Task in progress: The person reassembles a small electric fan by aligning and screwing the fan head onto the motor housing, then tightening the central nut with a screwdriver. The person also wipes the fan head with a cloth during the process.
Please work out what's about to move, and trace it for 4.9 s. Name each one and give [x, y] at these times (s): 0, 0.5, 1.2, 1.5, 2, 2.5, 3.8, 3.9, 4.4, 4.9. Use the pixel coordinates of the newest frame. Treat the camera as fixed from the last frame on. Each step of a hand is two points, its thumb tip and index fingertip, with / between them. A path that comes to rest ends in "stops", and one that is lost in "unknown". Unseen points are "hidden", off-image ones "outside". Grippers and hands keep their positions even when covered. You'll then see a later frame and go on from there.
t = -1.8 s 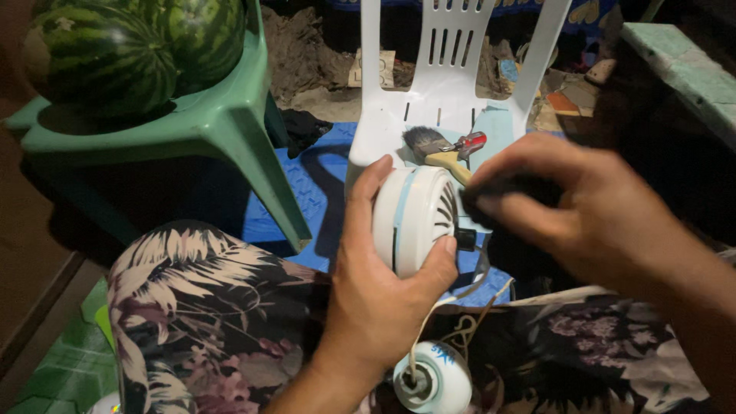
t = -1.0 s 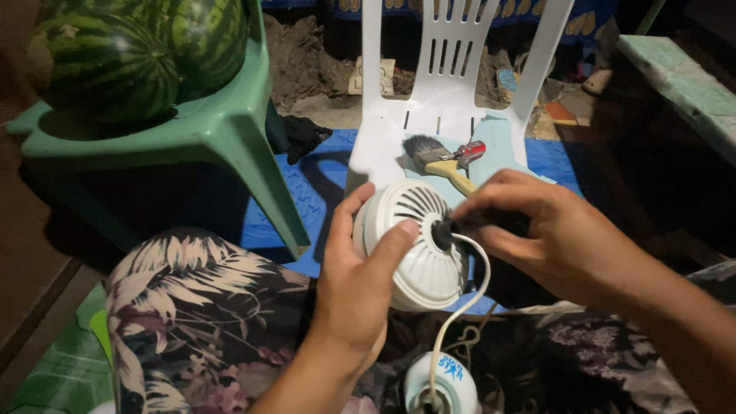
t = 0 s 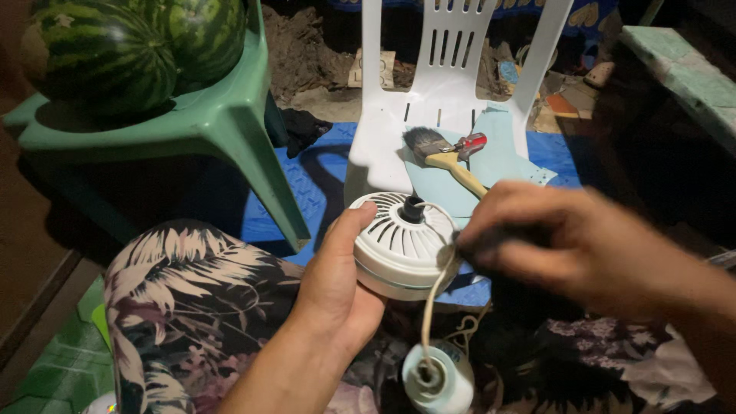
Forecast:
round white vented fan motor housing: [403, 245] [403, 238] [417, 227] [409, 224] [411, 228] [401, 234] [394, 241] stops
black cloth: [515, 274] [500, 264] [507, 232] [509, 240] [508, 250] [499, 252] [482, 231] [478, 231] [473, 242] [499, 233]
left hand: [367, 209]/[385, 199] [382, 213]/[360, 190] [387, 212]/[367, 178] [380, 209]/[357, 175] [376, 212]/[356, 181] [374, 215]/[357, 188] [386, 221]/[356, 193] [389, 222]/[356, 192] [382, 219]/[350, 193] [384, 220]/[348, 192]
right hand: [480, 252]/[460, 244] [469, 224]/[467, 220] [457, 216]/[468, 224] [456, 232]/[448, 221] [458, 235]/[449, 227] [450, 242]/[447, 241] [458, 251]/[465, 244] [435, 244]/[442, 223] [430, 265]/[430, 221] [488, 197]/[499, 196]

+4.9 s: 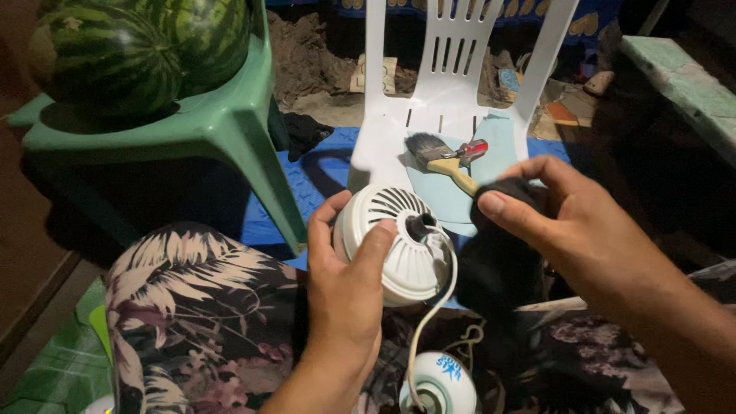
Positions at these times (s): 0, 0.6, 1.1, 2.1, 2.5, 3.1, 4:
round white vented fan motor housing: [392, 245] [388, 246] [374, 246] [373, 243] [372, 243] [381, 235] [313, 201]
white fan stem with light blue collar: [438, 385] [438, 385] [438, 385] [438, 385] [438, 385] [438, 385] [509, 336]
black cloth: [503, 241] [431, 169] [384, 149] [377, 141] [374, 137] [415, 152] [415, 152]
left hand: [387, 225]/[352, 196] [359, 225]/[352, 209] [342, 223]/[343, 214] [341, 221]/[344, 213] [341, 222]/[343, 212] [341, 208]/[338, 197] [290, 179]/[254, 149]
right hand: [491, 205]/[502, 204] [416, 155]/[418, 135] [400, 171]/[376, 154] [385, 166]/[367, 148] [385, 162]/[366, 143] [471, 413]/[427, 357] [503, 329]/[475, 314]

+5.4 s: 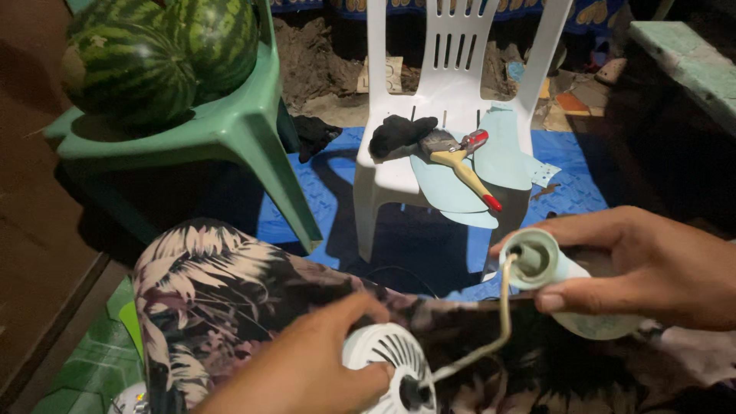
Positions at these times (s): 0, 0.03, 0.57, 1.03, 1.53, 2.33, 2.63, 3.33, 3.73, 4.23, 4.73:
round white vented fan motor housing: [388, 371] [387, 372] [372, 366] [372, 366] [372, 366] [372, 366] [372, 366] [372, 366] [372, 366] [370, 368] [390, 387]
white fan stem with light blue collar: [569, 287] [572, 290] [583, 295] [596, 313] [558, 309] [562, 297] [587, 286] [566, 298] [540, 308] [525, 306] [494, 333]
left hand: [385, 364]/[383, 326] [385, 371]/[381, 333] [459, 321]/[446, 275] [491, 315]/[498, 290] [492, 321]/[483, 300] [493, 313]/[476, 294] [483, 312]/[478, 305] [478, 346]/[471, 325] [461, 325]/[465, 300] [383, 341]/[390, 316] [390, 360]/[373, 332]
right hand: [540, 305]/[512, 270] [539, 308]/[510, 270] [536, 325]/[519, 289] [547, 351]/[522, 318] [524, 343]/[518, 330] [538, 327]/[544, 310] [576, 321]/[554, 289] [573, 328]/[549, 298] [543, 344]/[532, 318] [518, 344]/[510, 313] [508, 369]/[496, 349]

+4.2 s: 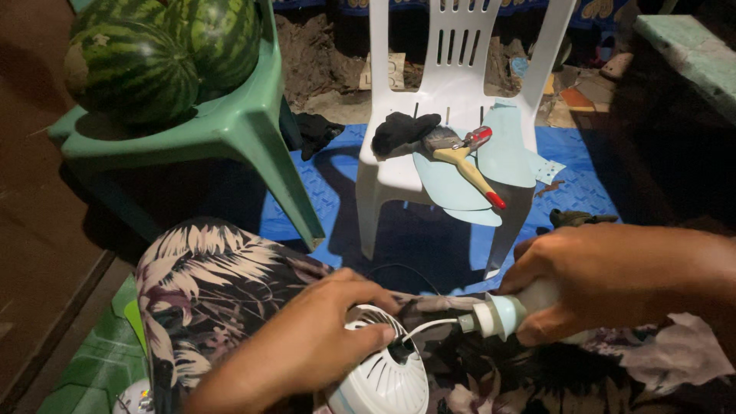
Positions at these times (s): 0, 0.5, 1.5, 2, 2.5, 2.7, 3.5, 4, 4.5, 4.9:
round white vented fan motor housing: [374, 366] [393, 385] [427, 382] [457, 379] [440, 316] [430, 300] stops
white fan stem with light blue collar: [529, 304] [497, 331] [564, 349] [576, 338] [577, 284] [584, 280] [569, 290] [567, 287] stops
left hand: [387, 338]/[393, 313] [394, 357]/[377, 329] [417, 354]/[408, 331] [389, 315]/[414, 310] [361, 243]/[446, 244] [379, 226]/[430, 245] [419, 237]/[400, 242] [417, 237]/[399, 242] [413, 233]/[402, 243] [419, 234]/[410, 233]
right hand: [523, 341]/[514, 311] [512, 366]/[500, 347] [576, 400]/[533, 378] [575, 391]/[524, 360] [554, 318]/[528, 283] [558, 320]/[544, 285] [540, 325]/[541, 304] [549, 318]/[542, 289] [541, 323]/[533, 280] [542, 323]/[526, 282]

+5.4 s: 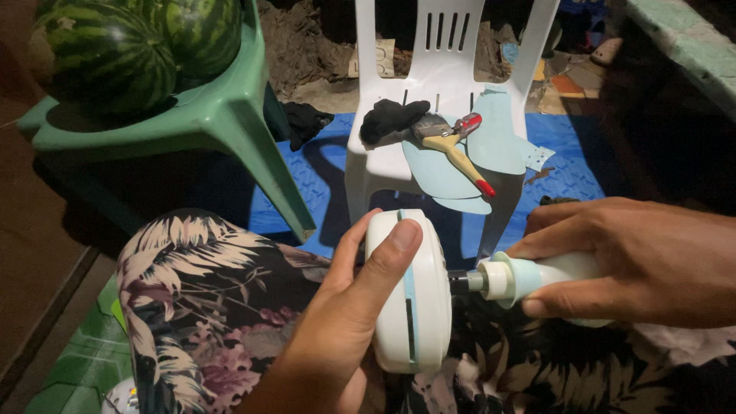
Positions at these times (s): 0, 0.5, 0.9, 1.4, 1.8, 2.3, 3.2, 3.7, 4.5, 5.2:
round white vented fan motor housing: [409, 292] [409, 295] [409, 294] [408, 292] [408, 292] [416, 292] [418, 291] [418, 295] [422, 304] [427, 309]
white fan stem with light blue collar: [550, 276] [550, 279] [551, 277] [549, 277] [546, 274] [547, 274] [547, 273] [542, 276] [536, 284] [541, 294]
left hand: [401, 227]/[395, 224] [401, 231]/[393, 231] [404, 233]/[394, 229] [407, 230]/[394, 224] [406, 232]/[399, 221] [418, 231]/[416, 216] [414, 222]/[409, 226] [409, 217]/[408, 231] [406, 218]/[439, 242] [421, 239]/[411, 250]
right hand: [523, 311]/[522, 273] [522, 311]/[519, 276] [526, 312]/[521, 270] [525, 313]/[524, 273] [522, 311]/[523, 269] [523, 309]/[525, 267] [526, 310]/[517, 267] [524, 312]/[516, 274] [519, 324]/[503, 288] [517, 315]/[501, 311]

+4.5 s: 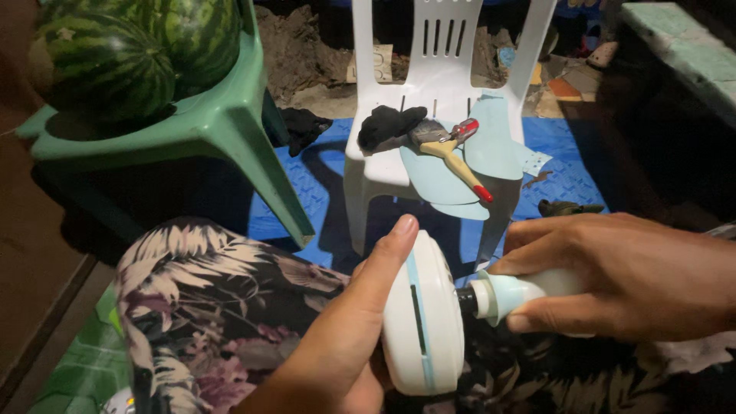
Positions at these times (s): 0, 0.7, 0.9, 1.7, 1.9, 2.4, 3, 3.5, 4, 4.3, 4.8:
round white vented fan motor housing: [421, 313] [427, 317] [414, 333] [416, 357] [415, 366] [412, 370] [412, 370] [412, 368] [410, 393] [413, 309] [414, 283]
white fan stem with light blue collar: [536, 291] [540, 301] [524, 316] [511, 326] [506, 328] [504, 332] [503, 333] [502, 332] [493, 351] [517, 317] [543, 294]
left hand: [404, 226]/[437, 249] [420, 247]/[410, 257] [417, 287]/[401, 263] [449, 354]/[435, 312] [449, 358]/[431, 315] [447, 356]/[428, 323] [445, 356]/[424, 333] [439, 354]/[421, 331] [439, 377]/[428, 323] [421, 404]/[367, 220] [432, 390]/[371, 186]
right hand: [519, 332]/[503, 295] [517, 323]/[501, 318] [506, 339]/[502, 315] [495, 352]/[497, 320] [488, 354]/[498, 317] [497, 359]/[492, 319] [493, 363]/[478, 316] [502, 366]/[480, 321] [493, 382]/[466, 337] [488, 348]/[461, 305] [503, 327]/[502, 298]

